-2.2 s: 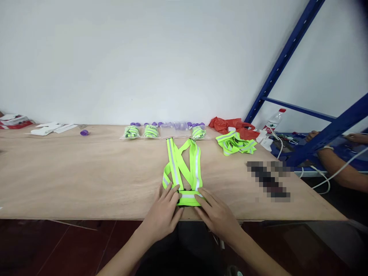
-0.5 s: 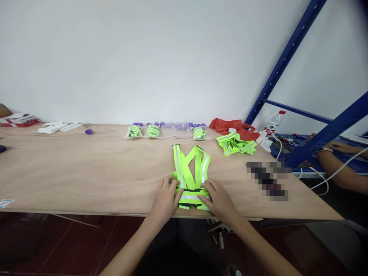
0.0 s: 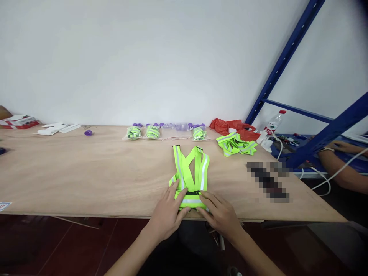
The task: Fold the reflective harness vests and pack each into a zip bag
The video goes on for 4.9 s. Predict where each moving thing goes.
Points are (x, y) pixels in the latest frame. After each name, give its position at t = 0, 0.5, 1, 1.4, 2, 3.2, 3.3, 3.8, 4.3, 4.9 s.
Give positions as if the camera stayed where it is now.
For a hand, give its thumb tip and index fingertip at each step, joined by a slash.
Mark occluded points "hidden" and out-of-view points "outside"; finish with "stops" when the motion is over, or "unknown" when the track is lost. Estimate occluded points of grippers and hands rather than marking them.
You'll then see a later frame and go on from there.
neon yellow reflective harness vest: (190, 180) (192, 192) (194, 181) (195, 178) (189, 181) (187, 197) (188, 198) (191, 190) stops
left hand: (188, 207)/(188, 190) (178, 218)/(185, 210) (184, 189)/(183, 184) (184, 183)/(184, 182) (181, 184)/(182, 181) (175, 215)/(187, 199) (177, 214)/(187, 198) (185, 182)/(184, 187) (178, 196)/(180, 183) (177, 198)/(181, 185)
right hand: (200, 206)/(197, 199) (208, 218)/(198, 209) (202, 191)/(199, 187) (201, 184)/(199, 182) (199, 185)/(197, 173) (198, 223)/(193, 202) (197, 223)/(193, 203) (202, 190)/(194, 194) (197, 182)/(202, 187) (196, 207)/(196, 191)

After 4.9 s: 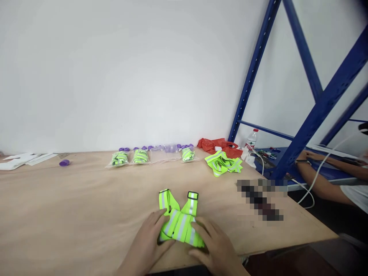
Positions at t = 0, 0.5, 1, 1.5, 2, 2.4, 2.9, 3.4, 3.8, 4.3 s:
neon yellow reflective harness vest: (181, 224) (186, 244) (187, 223) (189, 223) (193, 231) (193, 235) (190, 240) (181, 249) (181, 265) (175, 247)
left hand: (169, 237)/(172, 219) (172, 263)/(175, 240) (169, 214)/(164, 204) (182, 213)/(178, 207) (188, 219)/(182, 219) (183, 213)/(188, 219) (179, 207)/(181, 208) (186, 214)/(187, 220) (185, 206)/(175, 228) (170, 194)/(180, 203)
right hand: (192, 248)/(190, 225) (204, 261)/(199, 241) (198, 214)/(199, 206) (199, 213)/(198, 210) (198, 218)/(200, 216) (196, 233)/(187, 218) (189, 238)/(184, 227) (191, 271)/(169, 269) outside/(173, 268) (188, 271)/(168, 256)

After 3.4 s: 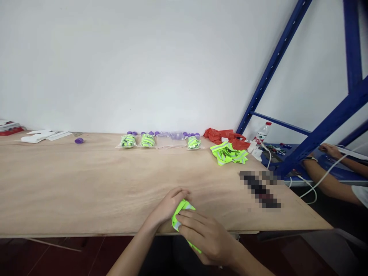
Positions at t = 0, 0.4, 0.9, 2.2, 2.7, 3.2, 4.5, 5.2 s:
neon yellow reflective harness vest: (183, 219) (182, 231) (178, 217) (186, 209) (188, 202) (198, 195) (213, 201) (218, 205)
clear plastic zip bag: (166, 142) (166, 142) (166, 142) (166, 142) (166, 142) (166, 142) (190, 167) (196, 169)
left hand: (189, 193)/(190, 198) (189, 185)/(179, 203) (176, 174)/(184, 183) (187, 196)/(189, 186) (187, 188)/(189, 178) (191, 180)/(196, 177) (190, 179)/(197, 171) (198, 206)/(215, 190)
right hand: (191, 235)/(173, 231) (189, 244)/(175, 232) (187, 237)/(171, 223) (187, 220)/(182, 199) (191, 208)/(186, 192) (201, 201)/(195, 190) (218, 197)/(214, 190) (218, 194)/(210, 187)

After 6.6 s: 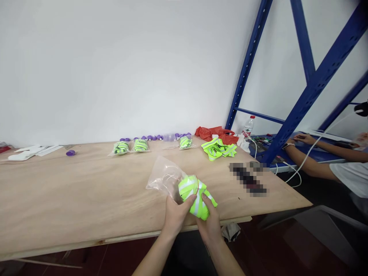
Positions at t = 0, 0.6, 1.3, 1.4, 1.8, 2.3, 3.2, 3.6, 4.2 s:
neon yellow reflective harness vest: (195, 196) (196, 197) (187, 193) (185, 193) (182, 184) (177, 180) (174, 186) (170, 184) (169, 181)
clear plastic zip bag: (171, 179) (177, 176) (173, 182) (172, 182) (179, 182) (178, 181) (173, 183) (169, 180) (169, 178)
left hand: (193, 191)/(181, 175) (193, 194)/(187, 180) (197, 198)/(193, 194) (195, 197)/(190, 192) (195, 197)/(184, 188) (187, 194)/(182, 188) (173, 168)/(177, 171) (166, 161)/(168, 171) (161, 160)/(166, 167)
right hand: (201, 192)/(197, 187) (202, 192)/(197, 187) (194, 193)/(193, 192) (194, 192)/(192, 193) (192, 196)/(189, 195) (196, 209)/(193, 203) (184, 167)/(184, 167) (179, 160)/(181, 164) (181, 162)/(182, 165)

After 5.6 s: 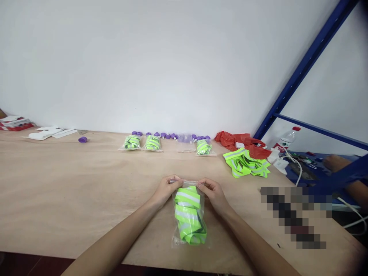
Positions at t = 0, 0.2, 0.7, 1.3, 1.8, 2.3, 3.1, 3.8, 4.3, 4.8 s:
neon yellow reflective harness vest: (190, 215) (189, 216) (190, 222) (170, 137) (170, 146) stops
clear plastic zip bag: (190, 213) (189, 214) (190, 221) (170, 135) (170, 146) stops
neon yellow reflective harness vest: (246, 164) (246, 164) (246, 164) (246, 164) (246, 164) (246, 164) (243, 161) (205, 199) (200, 205) (189, 201)
left hand: (186, 181)/(182, 185) (188, 183)/(183, 186) (190, 186)/(186, 191) (169, 125)/(166, 128) (170, 153)/(169, 154) (174, 165)/(176, 158) (174, 178)/(175, 172) (194, 196)/(195, 178) (182, 199)/(194, 189) unknown
right hand: (197, 183)/(198, 189) (196, 183)/(196, 189) (194, 186)/(193, 189) (203, 175)/(195, 179) (202, 175)/(196, 179) (196, 181)/(192, 184) (236, 158)/(240, 154) (203, 207)/(201, 207) (228, 190)/(226, 183) (231, 202)/(229, 196)

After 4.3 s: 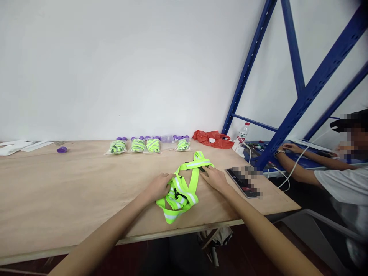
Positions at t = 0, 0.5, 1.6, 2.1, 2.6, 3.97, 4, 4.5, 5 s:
neon yellow reflective harness vest: (183, 189) (175, 188) (176, 190) (166, 163) (161, 177) (155, 179) (155, 180) (164, 162) (161, 145)
right hand: (203, 173)/(201, 169) (205, 180)/(205, 177) (206, 177)/(210, 179) (213, 161)/(210, 165) (179, 159)/(178, 146) (208, 101)/(215, 102) (208, 104)/(215, 104) (238, 86)/(225, 91) unknown

